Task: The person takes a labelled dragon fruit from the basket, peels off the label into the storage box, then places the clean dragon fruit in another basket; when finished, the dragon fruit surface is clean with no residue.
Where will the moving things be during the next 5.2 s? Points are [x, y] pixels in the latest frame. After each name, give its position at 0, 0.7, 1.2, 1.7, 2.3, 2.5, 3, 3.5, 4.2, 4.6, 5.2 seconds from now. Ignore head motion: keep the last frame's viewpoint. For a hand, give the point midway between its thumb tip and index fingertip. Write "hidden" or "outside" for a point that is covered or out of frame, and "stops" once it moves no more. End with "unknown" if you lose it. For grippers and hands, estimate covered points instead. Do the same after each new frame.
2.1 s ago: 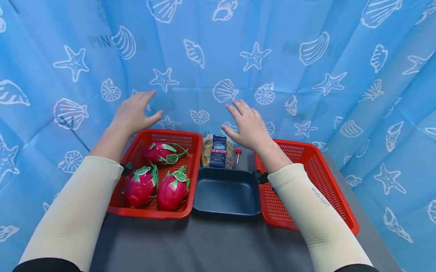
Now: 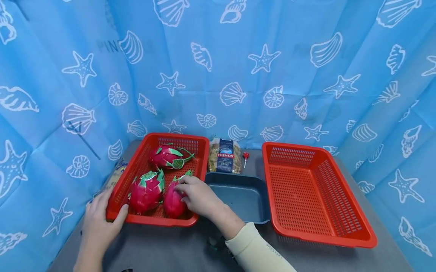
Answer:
pink dragon fruit: [176, 199] [174, 198] [172, 188] [193, 191] [223, 229] [223, 241] [219, 243] [219, 241] [219, 239] stops
left hand: [125, 198] [121, 198] [121, 199] [121, 199] [120, 198] [120, 198] [120, 197] [120, 198] [183, 211] [216, 233] [221, 233]
right hand: [181, 196] [178, 195] [179, 186] [202, 190] [230, 227] [229, 238] [221, 241] [221, 238] [226, 232] [228, 232] [230, 231]

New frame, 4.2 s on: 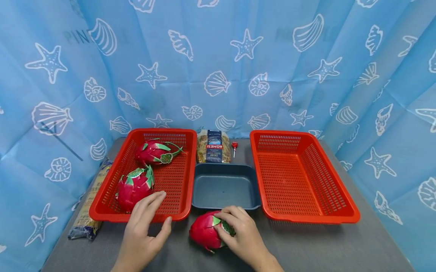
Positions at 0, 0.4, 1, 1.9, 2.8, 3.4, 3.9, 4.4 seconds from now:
round green sticker label: hidden hidden [228, 225] [227, 224] [230, 213] [213, 185] [205, 185] [203, 194]
left hand: [174, 207] [208, 225] [214, 224] [214, 224] [213, 226] [212, 228] [210, 226] [207, 225]
right hand: [219, 223] [220, 223] [222, 221] [232, 217] [236, 207] [221, 182] [213, 185] [212, 194]

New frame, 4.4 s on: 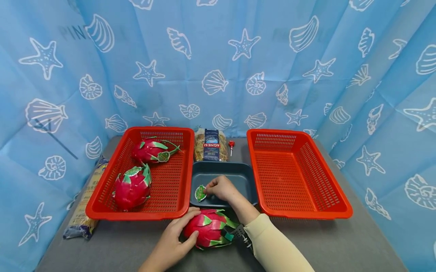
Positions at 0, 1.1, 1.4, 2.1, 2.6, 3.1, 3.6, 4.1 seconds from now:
right hand: [209, 192] [215, 196] [217, 186] [253, 178] [292, 173] [330, 179] [340, 198] [343, 202]

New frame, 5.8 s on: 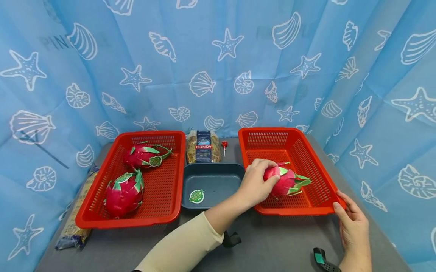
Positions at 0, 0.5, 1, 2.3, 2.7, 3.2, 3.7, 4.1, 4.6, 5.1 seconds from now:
pink dragon fruit: [281, 181] [283, 196] [282, 194] [277, 195] stops
left hand: [282, 172] [290, 189] [284, 194] [173, 182] [108, 191] [84, 206] stops
right hand: [340, 196] [341, 196] [340, 195] [340, 195] [340, 195] [341, 195] [340, 193] [336, 182] [298, 167] [245, 154]

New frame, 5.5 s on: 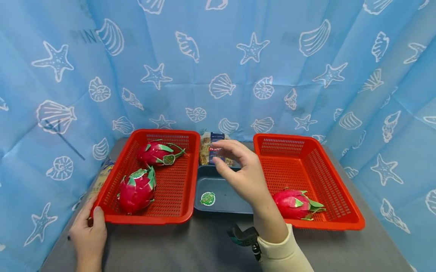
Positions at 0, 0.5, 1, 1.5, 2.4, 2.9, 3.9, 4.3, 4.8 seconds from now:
pink dragon fruit: [138, 190] [138, 190] [138, 190] [136, 193] [131, 190] [123, 184] [203, 193] [220, 228] [223, 236]
right hand: [217, 153] [158, 151] [132, 169] [134, 187] [133, 185] [126, 173] [212, 184] [228, 217] [229, 231]

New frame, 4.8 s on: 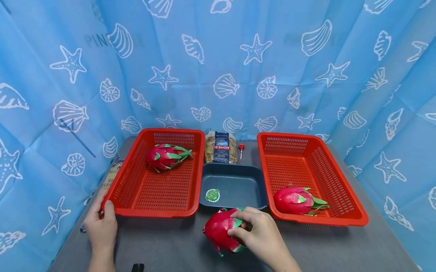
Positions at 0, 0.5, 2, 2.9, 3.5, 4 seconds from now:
left hand: [110, 194] [111, 194] [220, 219] [224, 226] stops
right hand: [232, 225] [225, 223] [227, 221] [245, 212] [247, 216] [243, 214]

